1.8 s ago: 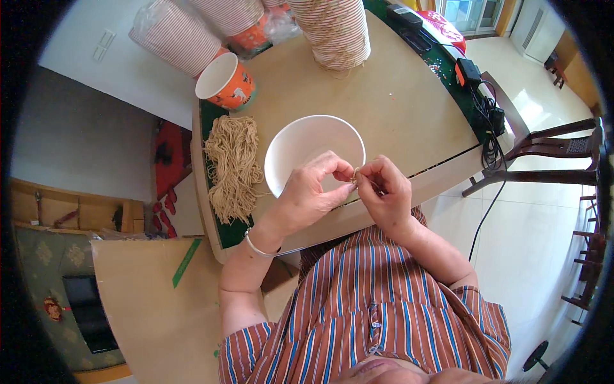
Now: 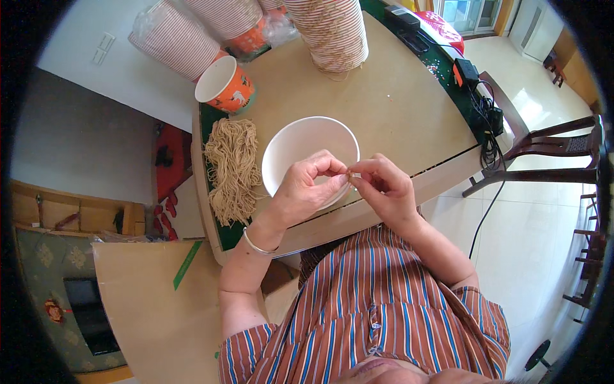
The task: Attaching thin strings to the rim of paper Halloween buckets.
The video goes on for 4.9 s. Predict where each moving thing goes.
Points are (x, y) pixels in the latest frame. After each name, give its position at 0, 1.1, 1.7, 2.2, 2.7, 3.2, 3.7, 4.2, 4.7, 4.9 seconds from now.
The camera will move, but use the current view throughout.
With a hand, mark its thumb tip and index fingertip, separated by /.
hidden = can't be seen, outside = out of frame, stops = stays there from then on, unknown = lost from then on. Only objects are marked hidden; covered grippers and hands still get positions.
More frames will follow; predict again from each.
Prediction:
thin beige string: (349, 175) (358, 174) (359, 177) (358, 177) (358, 177) (355, 179) (357, 182) stops
right hand: (354, 180)/(353, 170) (362, 172)/(364, 170) (365, 172)/(367, 169) (367, 175)/(370, 173) (368, 175)/(373, 176) (364, 179)/(370, 177) (366, 177)/(371, 177) (371, 178)/(367, 172) (362, 187)/(366, 174) (361, 187)/(363, 182)

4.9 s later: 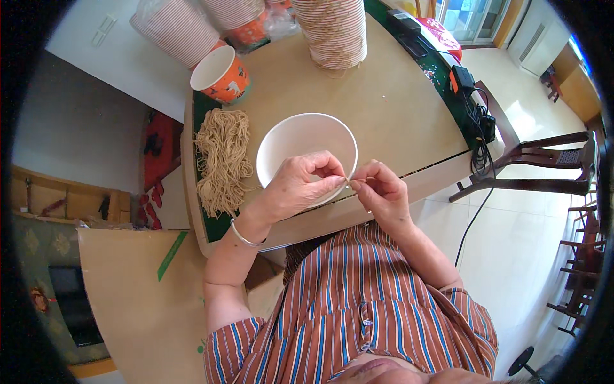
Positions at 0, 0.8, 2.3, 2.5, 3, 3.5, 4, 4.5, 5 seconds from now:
thin beige string: (348, 180) (349, 180) (349, 178) (351, 176) (352, 178) (351, 178) (352, 177) (358, 179) (365, 173)
left hand: (339, 179)/(338, 177) (338, 178)/(338, 175) (339, 174)/(339, 169) (339, 174)/(338, 169) (342, 175)/(338, 169) (340, 175)/(336, 169) (337, 174)/(338, 168) (348, 184)/(349, 177) (351, 184)/(354, 176)
right hand: (352, 184)/(355, 179) (354, 184)/(359, 183) (347, 183)/(352, 173) (347, 182)/(351, 173) (349, 179)/(354, 177) (353, 183)/(361, 182) (354, 184)/(360, 180) (363, 181)/(365, 167) (368, 165)/(364, 147)

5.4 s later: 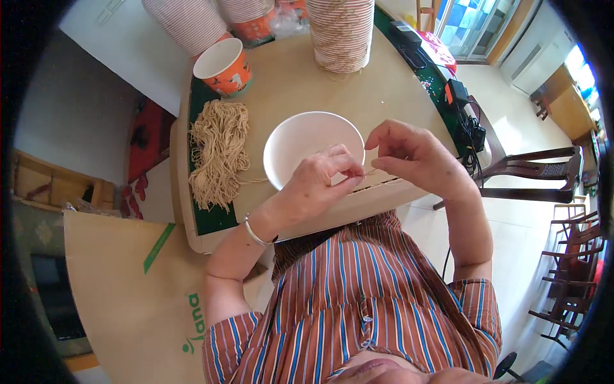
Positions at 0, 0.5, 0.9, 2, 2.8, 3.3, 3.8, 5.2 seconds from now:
thin beige string: (369, 172) (366, 166) (372, 166) (365, 169) (401, 163) (435, 150) (430, 148) (371, 173)
left hand: (357, 181)/(357, 176) (355, 184)/(357, 178) (351, 180)/(358, 170) (348, 179)/(349, 175) (350, 172)/(355, 167) (349, 172)/(354, 166) (351, 169)/(351, 163) (270, 167)/(262, 144)
right hand: (379, 165)/(371, 152) (374, 163)/(371, 153) (385, 159)/(387, 155) (383, 149)/(388, 143) (457, 157)/(448, 142) (530, 125)/(530, 134) (569, 105)/(565, 98) (303, 196)/(300, 183)

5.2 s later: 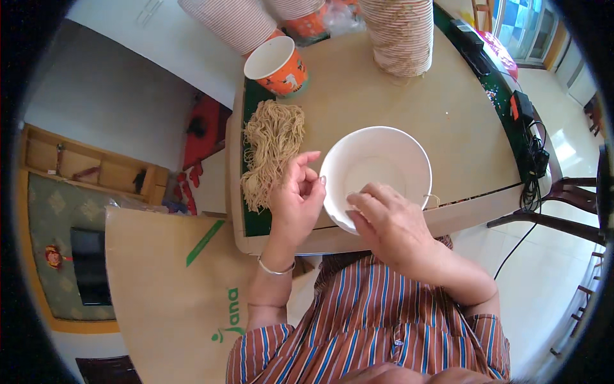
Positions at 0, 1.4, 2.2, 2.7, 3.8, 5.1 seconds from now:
orange Halloween paper bucket: (376, 180) (353, 172) (362, 219) (361, 218) (363, 218) (372, 213)
thin beige string: (430, 198) (404, 169) (399, 171) (402, 172) (411, 174) (390, 153)
left hand: (324, 180)/(316, 156) (353, 179)/(363, 168) (385, 176)/(397, 165) (397, 173)/(389, 171) (402, 173)/(408, 167) (374, 206)/(380, 200)
right hand: (355, 218)/(353, 205) (399, 184)/(387, 190) (410, 189)/(397, 197) (413, 189)/(400, 194) (411, 203)/(408, 200) (413, 216)/(409, 206)

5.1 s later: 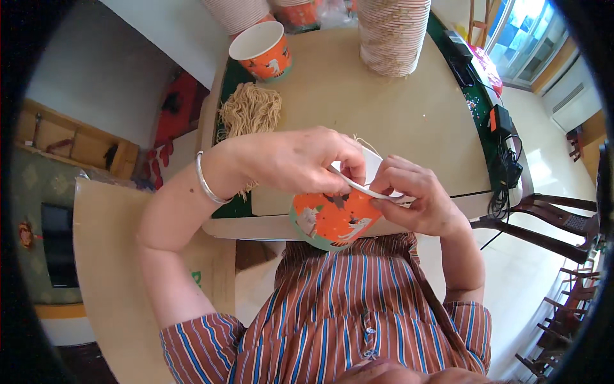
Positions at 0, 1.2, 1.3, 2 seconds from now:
orange Halloween paper bucket: (341, 202) (349, 195) (349, 193) (338, 177)
thin beige string: (365, 144) (385, 140) (385, 142) (356, 177)
left hand: (343, 193)/(350, 188) (342, 180)/(347, 175) (342, 178)/(346, 175) (339, 159)/(344, 151)
right hand: (381, 207)/(378, 197) (417, 150)/(405, 140) (420, 151)/(407, 138) (373, 183)/(373, 177)

